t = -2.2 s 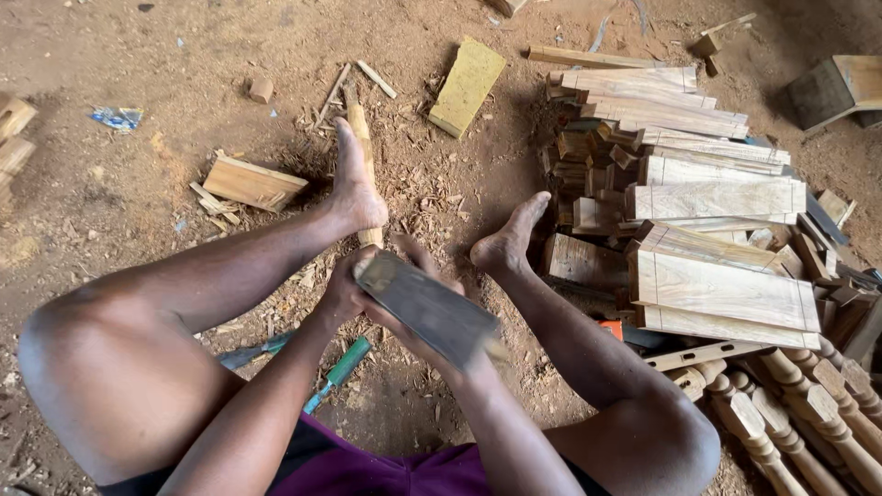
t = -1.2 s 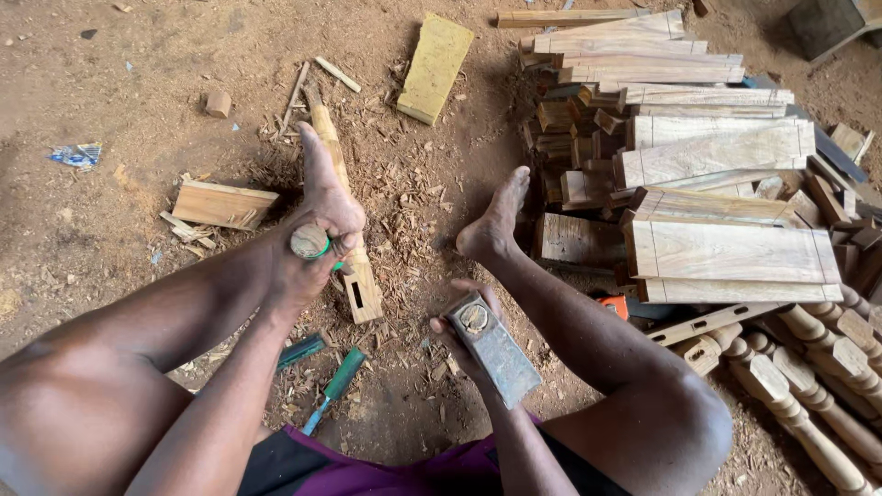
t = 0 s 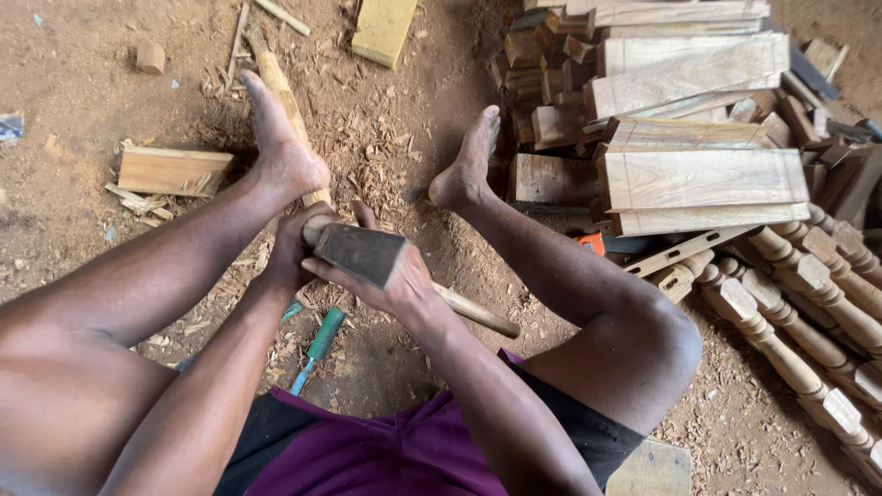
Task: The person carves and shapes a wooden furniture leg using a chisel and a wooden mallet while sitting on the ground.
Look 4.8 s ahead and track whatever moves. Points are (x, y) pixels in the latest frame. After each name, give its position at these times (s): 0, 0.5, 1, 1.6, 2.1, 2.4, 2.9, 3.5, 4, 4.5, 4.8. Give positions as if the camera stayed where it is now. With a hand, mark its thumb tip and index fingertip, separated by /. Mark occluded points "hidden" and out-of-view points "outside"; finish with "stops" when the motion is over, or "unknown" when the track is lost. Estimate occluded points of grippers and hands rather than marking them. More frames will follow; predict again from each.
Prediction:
metal-headed adze mallet with wooden handle: (365, 258) (353, 248) (376, 284) (476, 320) (495, 312) (495, 306) (368, 305) (329, 269) (358, 286) (412, 295) (451, 305)
chisel with bright green handle: (317, 231) hidden hidden (280, 221) (300, 234) (306, 236) (323, 252) hidden hidden (320, 238) (301, 190)
left hand: (327, 224)/(330, 236) (338, 248)/(342, 241) (324, 254)/(335, 256) (293, 208)/(282, 214) (294, 221)/(286, 220) (306, 225)/(293, 221) (329, 272)/(313, 245) (318, 246)/(324, 244) (316, 260)/(323, 254) (331, 221)/(327, 224) (302, 140)/(298, 152)
right hand: (307, 282)/(328, 224) (291, 277)/(295, 234) (315, 300)/(324, 248) (408, 311)/(426, 265) (430, 291)/(441, 260) (430, 286)/(440, 256) (299, 313)/(321, 231) (268, 302)/(280, 270) (281, 297)/(310, 227) (335, 297)/(364, 232) (377, 300)/(406, 241)

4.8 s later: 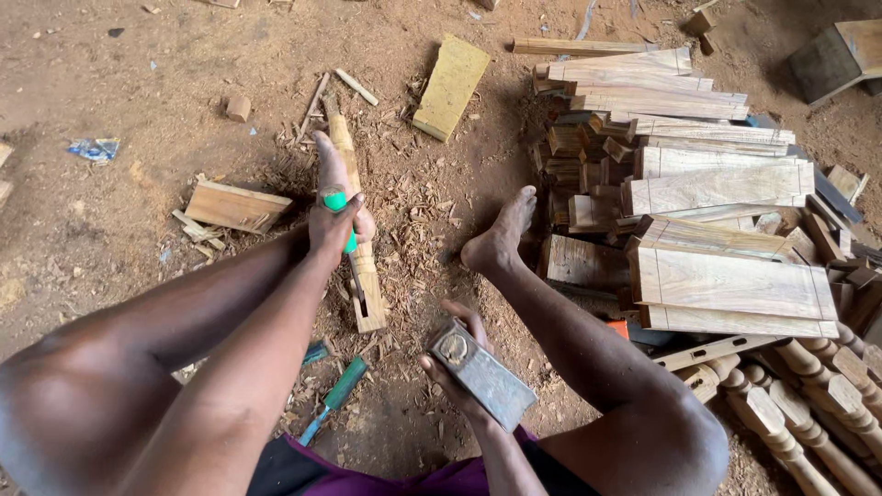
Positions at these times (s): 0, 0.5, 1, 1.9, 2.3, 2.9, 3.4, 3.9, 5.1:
metal-headed adze mallet with wooden handle: (482, 375) (485, 344) (456, 327) (452, 352) (453, 337) (454, 343) (497, 306) (515, 327) (517, 327)
chisel with bright green handle: (349, 244) (320, 302) (392, 406) (414, 412) stops
wide chisel with dark green handle: (311, 354) (311, 354) (311, 354) (254, 357) (263, 369) (309, 297) (300, 303) (319, 288) (364, 258)
left hand: (361, 202)/(355, 212) (326, 245)/(324, 252) (327, 186)/(338, 185) (305, 135)/(331, 153) (339, 248)/(337, 237) (325, 304)/(314, 286) (294, 280)/(286, 282) (320, 277)/(318, 258) (398, 256)/(375, 265)
right hand: (416, 360)/(447, 307) (428, 343)/(456, 309) (429, 336)/(434, 329) (439, 281)/(458, 262) (459, 372)/(472, 358) (451, 375)/(459, 377) (442, 316)/(444, 290) (455, 342)/(491, 264) (467, 337)/(464, 283)

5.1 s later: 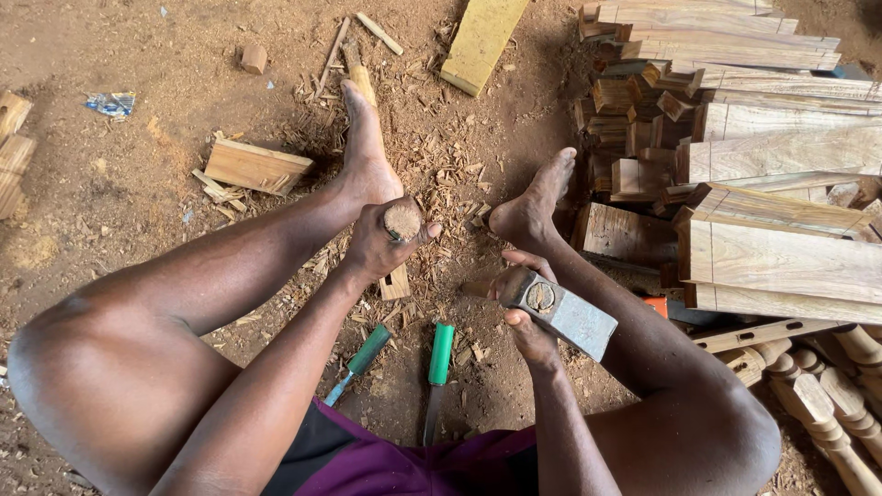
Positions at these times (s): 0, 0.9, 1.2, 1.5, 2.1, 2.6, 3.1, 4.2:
metal-headed adze mallet with wooden handle: (564, 313) (538, 277) (430, 225) (429, 241) (507, 301) (510, 304) (504, 287) (423, 230)
wide chisel with dark green handle: (400, 227) (403, 230) (397, 230) (392, 230) (382, 230) (388, 231) (394, 227) hidden
left hand: (436, 227)/(410, 234) (435, 229)/(419, 236) (408, 238)/(421, 224) (406, 240)/(411, 236) (417, 234)/(402, 233) (420, 231)/(405, 238) (423, 226)/(408, 235) (405, 240)/(414, 224)
right hand: (509, 320)/(506, 259) (458, 282)/(486, 222) (364, 248)/(382, 218) (348, 242)/(374, 209) (390, 300)/(446, 209) (397, 307)/(445, 212) (378, 293)/(438, 192) (342, 241)/(372, 211)

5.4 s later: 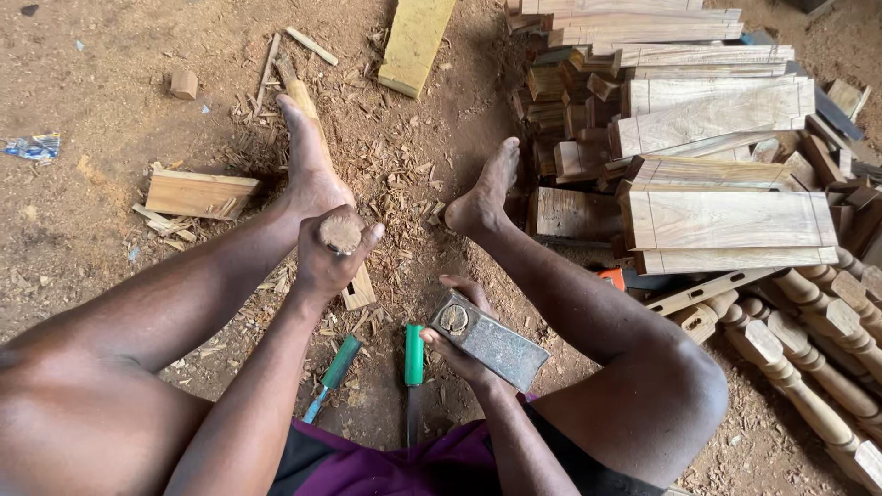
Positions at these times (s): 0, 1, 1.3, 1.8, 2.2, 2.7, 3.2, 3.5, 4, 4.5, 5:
metal-headed adze mallet with wooden handle: (488, 340) (363, 276) (358, 267) (340, 264) (351, 258) (466, 328) (461, 328) (459, 313) (361, 243) (352, 265) (408, 310)
wide chisel with dark green handle: (342, 236) hidden hidden hidden hidden (333, 251) (331, 241) (325, 246) (320, 252) (315, 258) (311, 264)
left hand: (373, 230)/(363, 244) (360, 257)/(358, 250) (353, 253)/(358, 247) (322, 257)/(348, 246) (350, 252)/(361, 246) (371, 244)/(354, 256) (368, 239)/(352, 242) (363, 240)/(350, 247) (357, 245)/(365, 241) (350, 264)/(357, 248) (344, 251)/(340, 253)
right hand: (416, 334)/(446, 282) (315, 295)/(324, 246) (310, 288)/(310, 257) (294, 282)/(298, 239) (312, 283)/(317, 245) (395, 317)/(424, 271) (375, 332)/(413, 255) (345, 330)/(394, 213) (302, 264)/(321, 238) (297, 291)/(307, 265) (340, 315)/(361, 265)

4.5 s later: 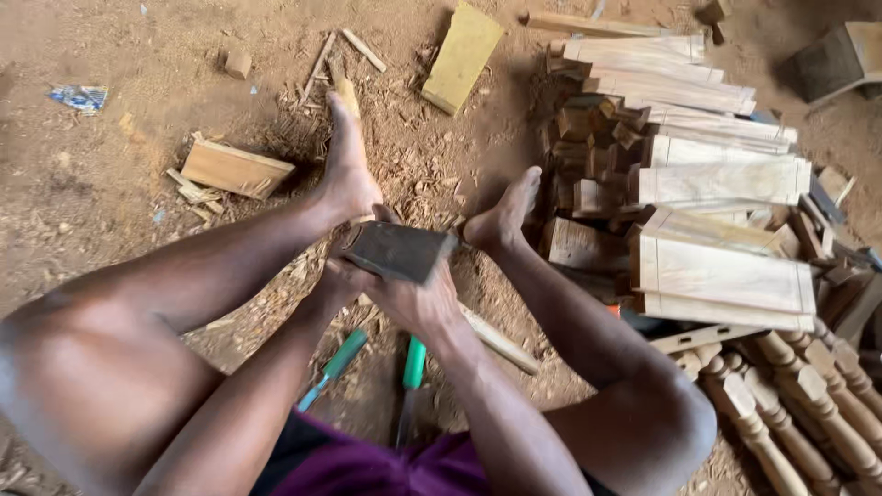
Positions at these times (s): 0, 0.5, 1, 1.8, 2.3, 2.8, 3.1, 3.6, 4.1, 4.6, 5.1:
metal-headed adze mallet with wooden handle: (400, 254) (440, 306) (498, 332) (512, 343) (495, 354) (497, 344) (502, 355) (532, 346) (524, 345) (522, 331) (524, 341)
chisel with bright green handle: (412, 383) (412, 383) (412, 383) (412, 383) (412, 383) (412, 383) (412, 383) (412, 383) (416, 380) (377, 276) (361, 221)
wide chisel with dark green handle: (356, 240) (348, 245) (351, 286) (319, 250) (352, 246) (326, 274) (345, 242) (262, 337) (232, 333) stops
left hand: (385, 250)/(392, 236) (376, 237)/(371, 237) (376, 276)/(373, 275) (321, 229)/(313, 228) (386, 240)/(373, 249) (317, 252)/(305, 245) (375, 238)/(365, 229) (321, 315)/(321, 303) (452, 317)/(431, 306) (403, 231)/(390, 226) (379, 200)/(356, 181)
right hand: (343, 270)/(356, 246) (375, 300)/(400, 254) (432, 317)/(468, 267) (446, 326)/(478, 275) (425, 340)/(457, 288) (427, 333)/(460, 281) (430, 342)/(463, 287) (467, 327)/(494, 280) (458, 327)/(489, 282) (456, 315)/(486, 276) (465, 315)/(493, 273)

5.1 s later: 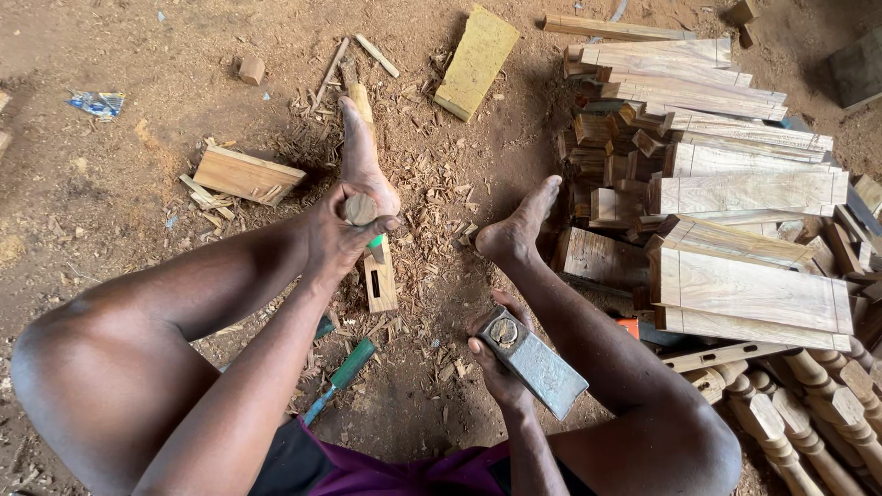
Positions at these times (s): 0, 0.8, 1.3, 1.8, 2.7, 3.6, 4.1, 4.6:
metal-headed adze mallet with wooden handle: (532, 362) (522, 371) (526, 364) (409, 234) (487, 320) (500, 383) (528, 377) (520, 374)
chisel with bright green handle: (373, 241) (351, 255) (354, 262) (359, 259) (366, 254) (358, 270) (321, 252) (334, 268)
left hand: (391, 220)/(370, 202) (377, 235)/(368, 244) (383, 241)/(373, 246) (388, 250)/(392, 246) (400, 249)/(391, 245) (393, 268)/(381, 278) (361, 249)/(357, 256) (372, 266)/(363, 277)
right hand: (473, 335)/(502, 293) (492, 220)/(545, 194) (487, 214)/(536, 200) (349, 265)/(376, 245) (410, 283)/(453, 230) (542, 180)/(542, 193) (496, 192)/(544, 189) (526, 177)/(539, 196)

